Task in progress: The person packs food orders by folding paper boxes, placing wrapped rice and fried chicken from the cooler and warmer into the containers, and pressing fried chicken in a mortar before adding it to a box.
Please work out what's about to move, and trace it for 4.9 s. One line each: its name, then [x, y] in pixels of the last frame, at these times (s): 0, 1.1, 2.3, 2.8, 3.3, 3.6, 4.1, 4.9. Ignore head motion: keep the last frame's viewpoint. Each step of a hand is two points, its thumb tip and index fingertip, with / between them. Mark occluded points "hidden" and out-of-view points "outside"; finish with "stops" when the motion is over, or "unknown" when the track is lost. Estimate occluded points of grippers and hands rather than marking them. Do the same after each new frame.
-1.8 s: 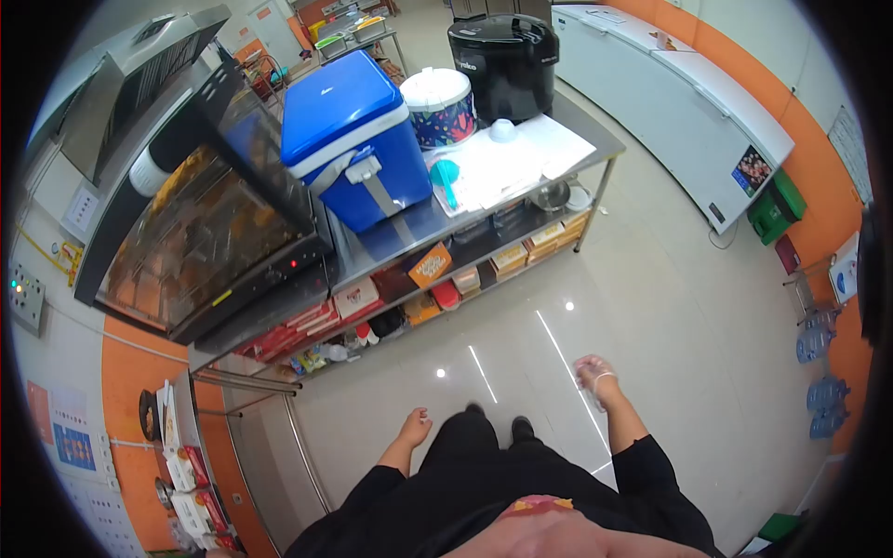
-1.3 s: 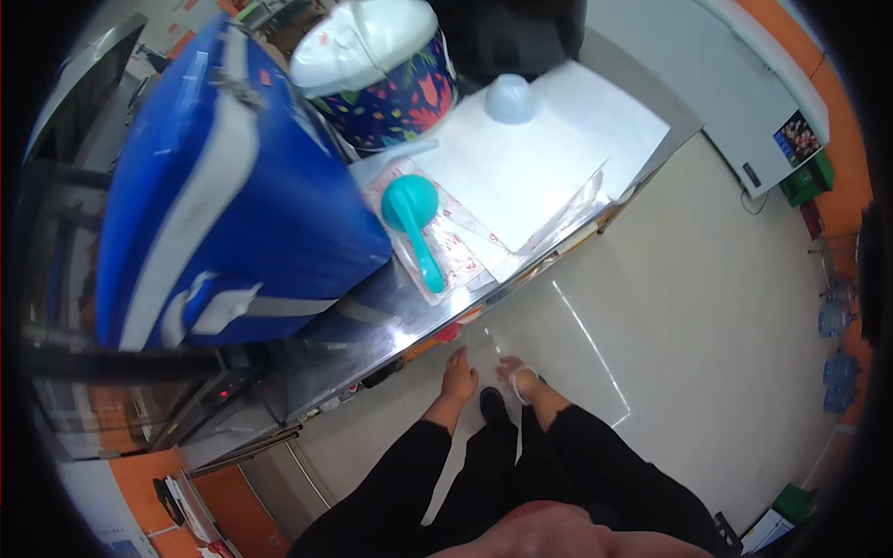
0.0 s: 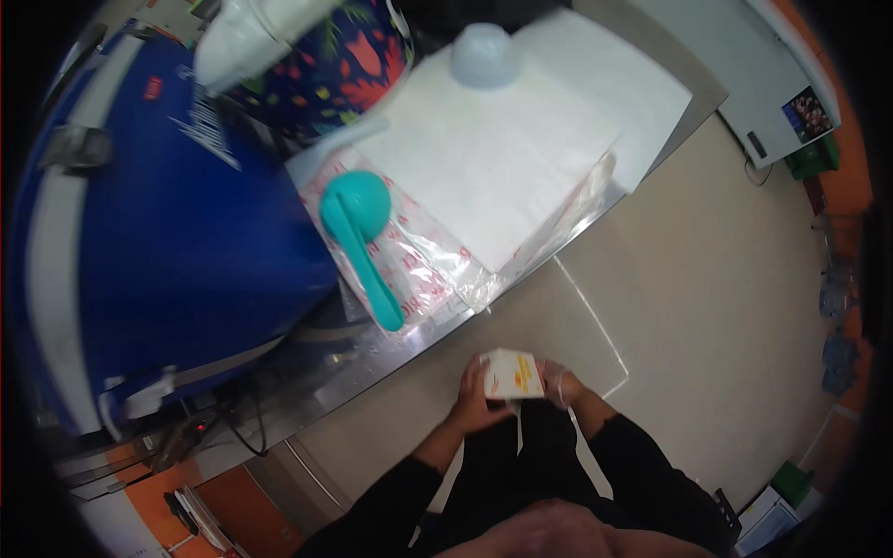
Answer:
white and orange printed paper food box: [512, 375] hidden outside outside outside outside outside outside

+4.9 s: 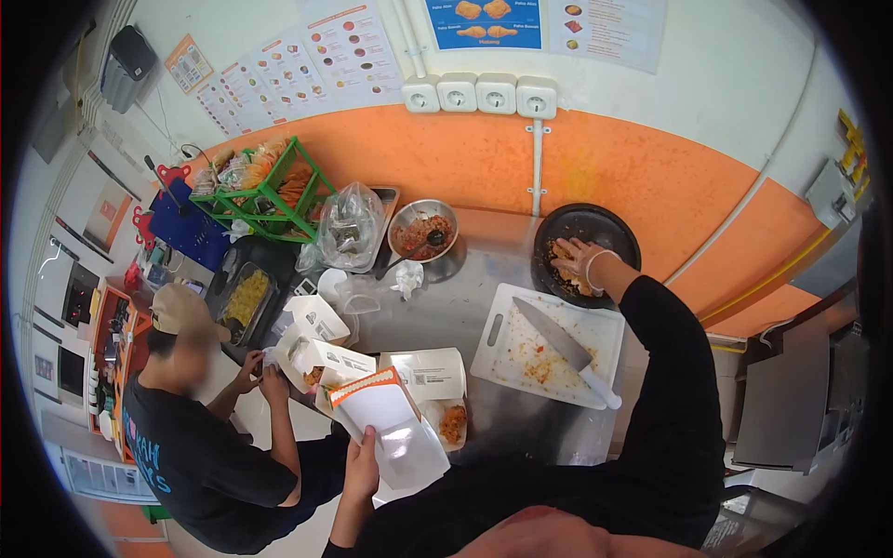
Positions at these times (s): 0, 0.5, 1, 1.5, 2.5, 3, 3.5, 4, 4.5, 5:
white and orange printed paper food box: [389, 428] [403, 416] [410, 405] [473, 354] [466, 370] [514, 410] stops
smashed fried chicken piece: [569, 265] [570, 269] [587, 258] [528, 359] [476, 416] [506, 445] [518, 440] [507, 440] stops
left hand: [367, 427]/[373, 418] [377, 413]/[382, 406] [390, 412]/[393, 401] [463, 368]/[464, 349] [455, 383]/[465, 366] [504, 405]/[500, 383] [456, 464]/[473, 430] [370, 473]/[397, 453] [361, 481]/[388, 461] [359, 485]/[387, 465]
right hand: [595, 281]/[554, 260] [589, 287]/[557, 269] [589, 276]/[578, 248] [537, 374]/[521, 332] [504, 399]/[493, 382] [527, 403]/[525, 389] [545, 407]/[538, 400] [588, 396]/[587, 384] [538, 444]/[533, 437] [559, 410]/[550, 397]

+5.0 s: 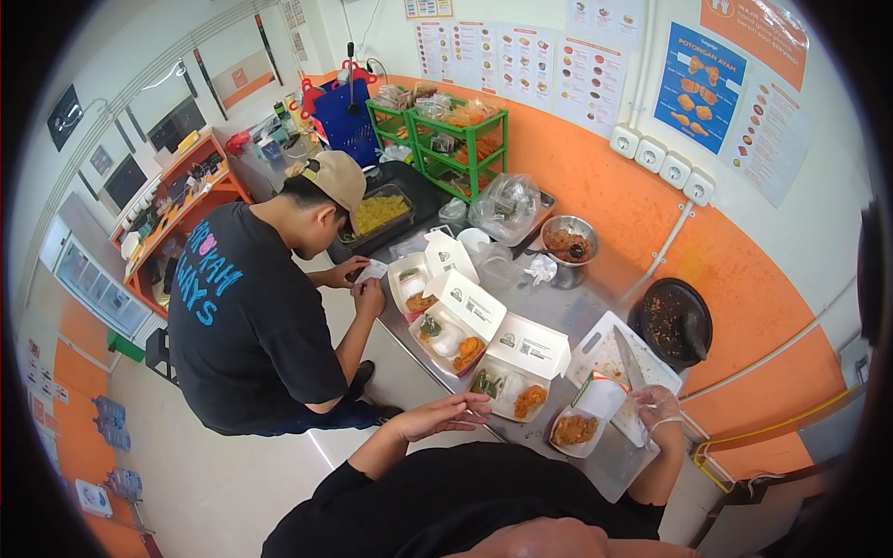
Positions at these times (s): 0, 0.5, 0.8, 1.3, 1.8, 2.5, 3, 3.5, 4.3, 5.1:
white and orange printed paper food box: [587, 416] [587, 416] [583, 414] [550, 421] [214, 498] [133, 506] [114, 430] [134, 311] [196, 205] [248, 148]
smashed fried chicken piece: [573, 430] [573, 430] [572, 429] [525, 448] [215, 512] [144, 507] [123, 435] [140, 319] [199, 213] [251, 157]
left hand: [465, 402]/[488, 399] [459, 408]/[480, 404] [447, 422]/[464, 420] [347, 480]/[368, 473] [212, 528]/[220, 503] [143, 523]/[152, 518] [115, 441]/[125, 437] [134, 318]/[145, 317] [195, 211]/[206, 214] [245, 156]/[255, 160]
right hand: [639, 409]/[638, 395] [594, 439]/[595, 452] [598, 422]/[602, 419] [580, 433]/[577, 424] [259, 483]/[257, 480] [131, 466]/[139, 462] [161, 408]/[171, 406] [225, 378]/[234, 387] [240, 217]/[243, 217] [417, 118]/[429, 110]

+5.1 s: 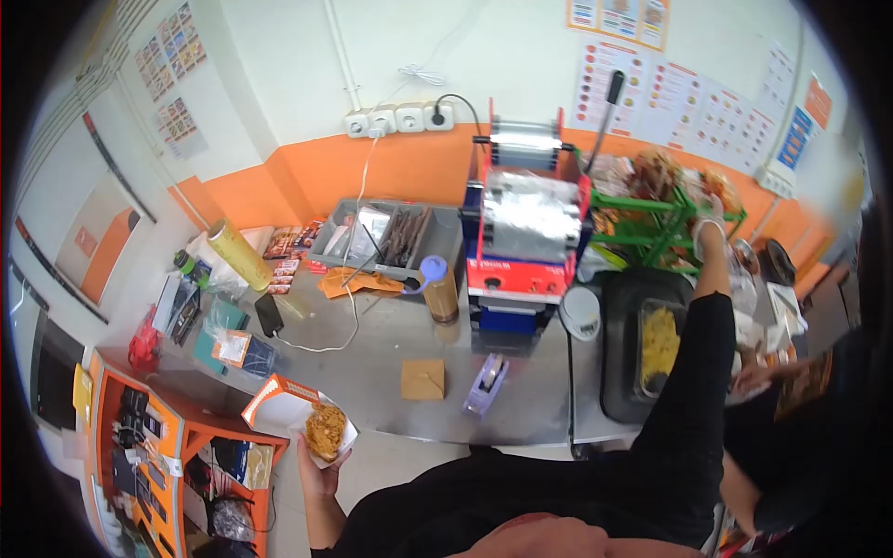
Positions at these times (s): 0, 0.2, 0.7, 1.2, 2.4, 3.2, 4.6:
white and orange printed paper food box: [301, 418] [302, 383] [331, 354] [356, 370] [346, 363] [335, 362] [335, 362]
smashed fried chicken piece: [325, 430] [324, 399] [343, 370] [356, 378] [344, 384] stops
clear plastic sauce packet: hidden hidden hidden [394, 331] [348, 379] stops
left hand: [296, 435]/[314, 420] [296, 409]/[315, 395] [323, 370]/[331, 368] [346, 369]/[351, 366] [338, 369]/[343, 367] [326, 366]/[324, 350] [285, 354]/[285, 337]
right hand: [699, 208]/[707, 195] [694, 190]/[696, 193] [739, 171]/[746, 168] [419, 318]/[419, 313] [346, 384]/[345, 376] [350, 394]/[350, 378] [324, 398]/[317, 386]

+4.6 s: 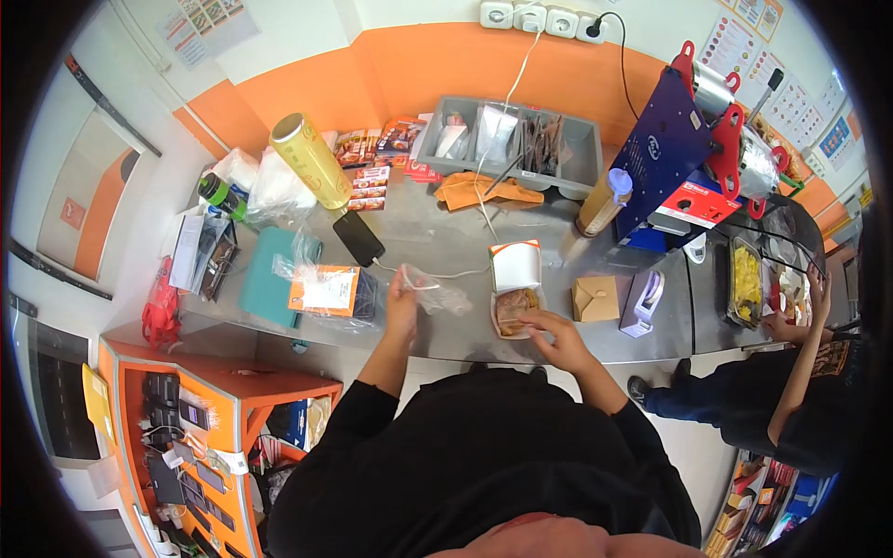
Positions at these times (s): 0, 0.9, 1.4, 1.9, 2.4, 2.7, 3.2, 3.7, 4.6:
white and orange printed paper food box: [518, 290] [519, 291] [515, 323] [513, 324] [511, 324] [511, 323] [509, 323] [506, 324] [511, 308]
left hand: [412, 286]/[404, 265] [494, 282]/[489, 261] [485, 320]/[497, 311] [495, 327]/[493, 315] [491, 324]/[487, 330] [489, 322]/[488, 329] [490, 322]/[491, 329] [486, 322]/[483, 328] [502, 313]/[513, 325]
right hand: [529, 337]/[519, 323] [537, 282]/[544, 264] [544, 331]/[536, 317] [528, 336]/[531, 333] [531, 332]/[530, 335] [530, 332]/[529, 335] [529, 333]/[527, 336] [521, 331]/[524, 337] [520, 322]/[516, 331]

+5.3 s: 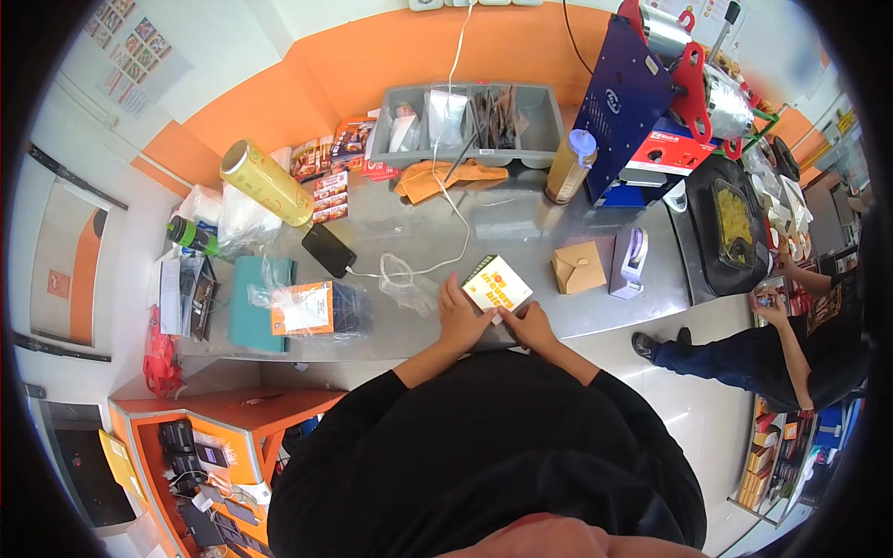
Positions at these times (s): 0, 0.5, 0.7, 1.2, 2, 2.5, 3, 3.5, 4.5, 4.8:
white and orange printed paper food box: [497, 289] [493, 294] [509, 283] [520, 272] [548, 272] [540, 267] [546, 227] [550, 232] [519, 280] [523, 284]
left hand: [490, 303]/[458, 277] [483, 284]/[483, 269] [504, 301]/[490, 256] [521, 326]/[472, 225] [552, 328]/[496, 224] [553, 316]/[488, 227] [559, 260]/[485, 199] [566, 266]/[488, 204] [524, 307]/[490, 252] [520, 312]/[494, 259]
right hand: [503, 308]/[517, 317] [509, 291]/[505, 290] [534, 276]/[520, 274] [596, 370]/[585, 360] [637, 272]/[631, 277] [626, 291]/[625, 296] [610, 275]/[618, 263] [577, 261]/[598, 253] [571, 288]/[601, 256] [560, 284]/[590, 247]

